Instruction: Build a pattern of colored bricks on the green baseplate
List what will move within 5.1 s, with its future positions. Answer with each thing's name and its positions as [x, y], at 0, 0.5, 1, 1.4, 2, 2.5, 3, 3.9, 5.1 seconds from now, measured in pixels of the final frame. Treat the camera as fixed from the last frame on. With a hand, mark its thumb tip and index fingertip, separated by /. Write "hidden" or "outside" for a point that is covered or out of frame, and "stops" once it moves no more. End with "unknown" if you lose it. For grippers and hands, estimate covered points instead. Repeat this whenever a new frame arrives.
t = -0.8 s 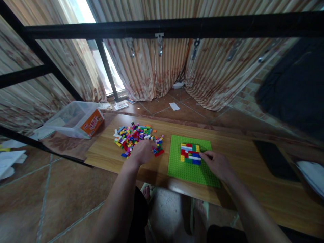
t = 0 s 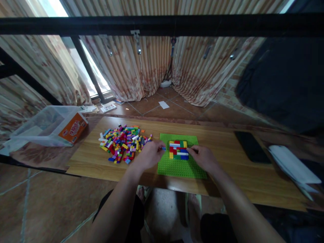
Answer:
small pale blue brick: [164, 148] [174, 147] [176, 148] [177, 149] [178, 151] [179, 150] hidden hidden [179, 152]
left hand: [163, 151]/[167, 152] [171, 149]/[176, 149] [175, 150]/[180, 145] [176, 150]/[181, 150] [177, 151]/[184, 152] [176, 151]/[181, 151] [175, 150]/[182, 148] [175, 152]/[182, 146] [143, 152]/[147, 149]
right hand: [187, 148]/[188, 154] [187, 148]/[188, 154] [188, 148]/[188, 154] [188, 148]/[187, 153] [188, 149]/[187, 153] [188, 149]/[188, 153] [183, 148]/[187, 148] [180, 148]/[186, 146] [185, 146]/[186, 146]

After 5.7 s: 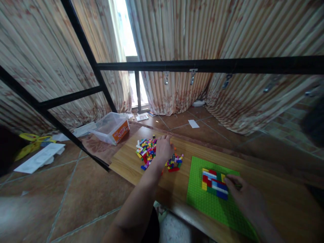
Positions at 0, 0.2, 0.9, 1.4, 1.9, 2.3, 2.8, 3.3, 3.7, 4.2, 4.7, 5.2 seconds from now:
orange brick: hidden hidden hidden [210, 155] [214, 162] [218, 167] [222, 174] [203, 165] hidden hidden hidden hidden
lime green brick: hidden hidden hidden [210, 160] [225, 174] [225, 176] [232, 175] [234, 176] [212, 179] [214, 177] [213, 177] [217, 177]
left hand: [172, 145]/[172, 138] [172, 146]/[172, 139] [167, 149]/[171, 145] [210, 160]/[208, 155] [227, 173]/[224, 169] [228, 174]/[223, 173] [225, 171]/[223, 171] [208, 162]/[209, 164] [208, 165]/[204, 172] [207, 166]/[203, 173] [207, 169]/[206, 175] [219, 173]/[215, 179]
right hand: [225, 178]/[226, 179] [223, 178]/[224, 179] [224, 179]/[223, 179] [220, 174]/[220, 165] [223, 176]/[221, 171] [225, 178]/[221, 173] [230, 178]/[228, 172] [230, 177]/[229, 171] [213, 179]/[215, 178] [214, 182]/[215, 175] [214, 179]/[212, 177] [217, 179]/[215, 175]

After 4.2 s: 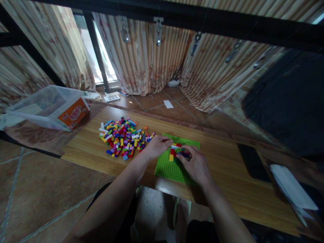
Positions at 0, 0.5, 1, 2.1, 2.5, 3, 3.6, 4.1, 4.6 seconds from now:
left hand: [173, 142]/[169, 148] [173, 145]/[172, 150] [182, 146]/[178, 152] [170, 137]/[169, 139] [170, 137]/[169, 140] [168, 135]/[167, 141] [168, 139]/[172, 139] [170, 144]/[170, 140] [164, 143]/[170, 135]
right hand: [178, 155]/[179, 148] [178, 152]/[177, 150] [180, 152]/[179, 149] [176, 154]/[176, 151] [175, 154]/[173, 150] [181, 148]/[180, 145] [177, 149]/[185, 141] [177, 149]/[184, 141] [190, 143]/[193, 139]

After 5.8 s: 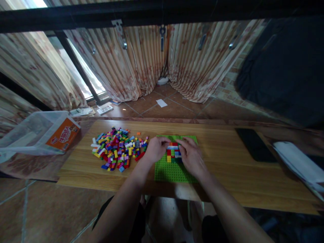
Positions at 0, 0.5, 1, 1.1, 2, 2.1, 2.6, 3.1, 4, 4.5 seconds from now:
gray brick: hidden hidden hidden hidden hidden hidden hidden hidden [170, 149] [169, 157]
left hand: [167, 144]/[173, 144] [168, 145]/[171, 140] [165, 144]/[172, 139] [162, 142]/[169, 138] [123, 149]/[130, 142] [125, 149]/[132, 144] [126, 148]/[132, 142] [139, 149]/[136, 146] [169, 149]/[169, 156] [166, 157]/[164, 162]
right hand: [181, 146]/[176, 141] [181, 151]/[171, 146] [187, 145]/[180, 138] [192, 142]/[188, 134] [175, 158]/[171, 145] [175, 158]/[172, 145] [175, 159]/[171, 145] [175, 159]/[171, 146] [173, 153]/[167, 149] [173, 159]/[172, 157]

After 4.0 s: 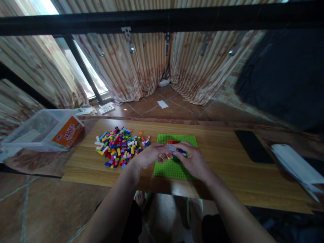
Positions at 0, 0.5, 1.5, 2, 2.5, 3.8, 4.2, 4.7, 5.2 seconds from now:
gray brick: [172, 148] [170, 155] stops
small lilac brick: hidden hidden hidden hidden hidden hidden [162, 149] [177, 157] [176, 157]
left hand: [171, 148]/[171, 155] [168, 155]/[165, 160] [169, 153]/[167, 158] [168, 154]/[169, 157] [174, 157]/[168, 157] [121, 145]/[124, 145] [166, 152]/[165, 157] [174, 156]/[168, 162] [169, 154]/[163, 160]
right hand: [174, 152]/[169, 148] [174, 158]/[173, 156] [172, 152]/[178, 150] [173, 153]/[180, 151] [176, 152]/[181, 152] [179, 149]/[182, 150] [170, 156]/[166, 148] [178, 160]/[174, 158] [177, 159]/[176, 157]

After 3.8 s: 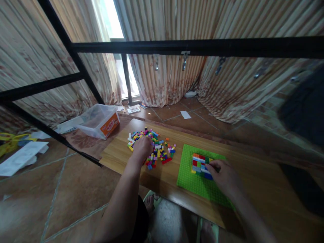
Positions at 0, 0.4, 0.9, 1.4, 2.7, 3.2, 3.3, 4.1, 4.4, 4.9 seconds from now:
small lilac brick: hidden [194, 160] [207, 172] [203, 172] stops
light blue square brick: [150, 167] [150, 167] [150, 167] [150, 167] [150, 167] [150, 167] [150, 167] [150, 167] [152, 166] [156, 164]
left hand: [150, 145]/[151, 146] [198, 163]/[193, 168] [204, 170]/[196, 174] [196, 166]/[189, 171] [205, 173]/[192, 162] [189, 147]/[189, 149] [180, 137]/[182, 140] [146, 128]/[146, 131] [149, 129]/[149, 132] [155, 130]/[154, 133]
right hand: [207, 164]/[209, 166] [200, 169]/[196, 160] [208, 175]/[203, 172] [203, 174]/[203, 172] [202, 173]/[206, 173] [194, 170]/[195, 167] [184, 169]/[183, 167] [147, 169]/[150, 165] [149, 168]/[152, 161] [155, 166]/[155, 162]

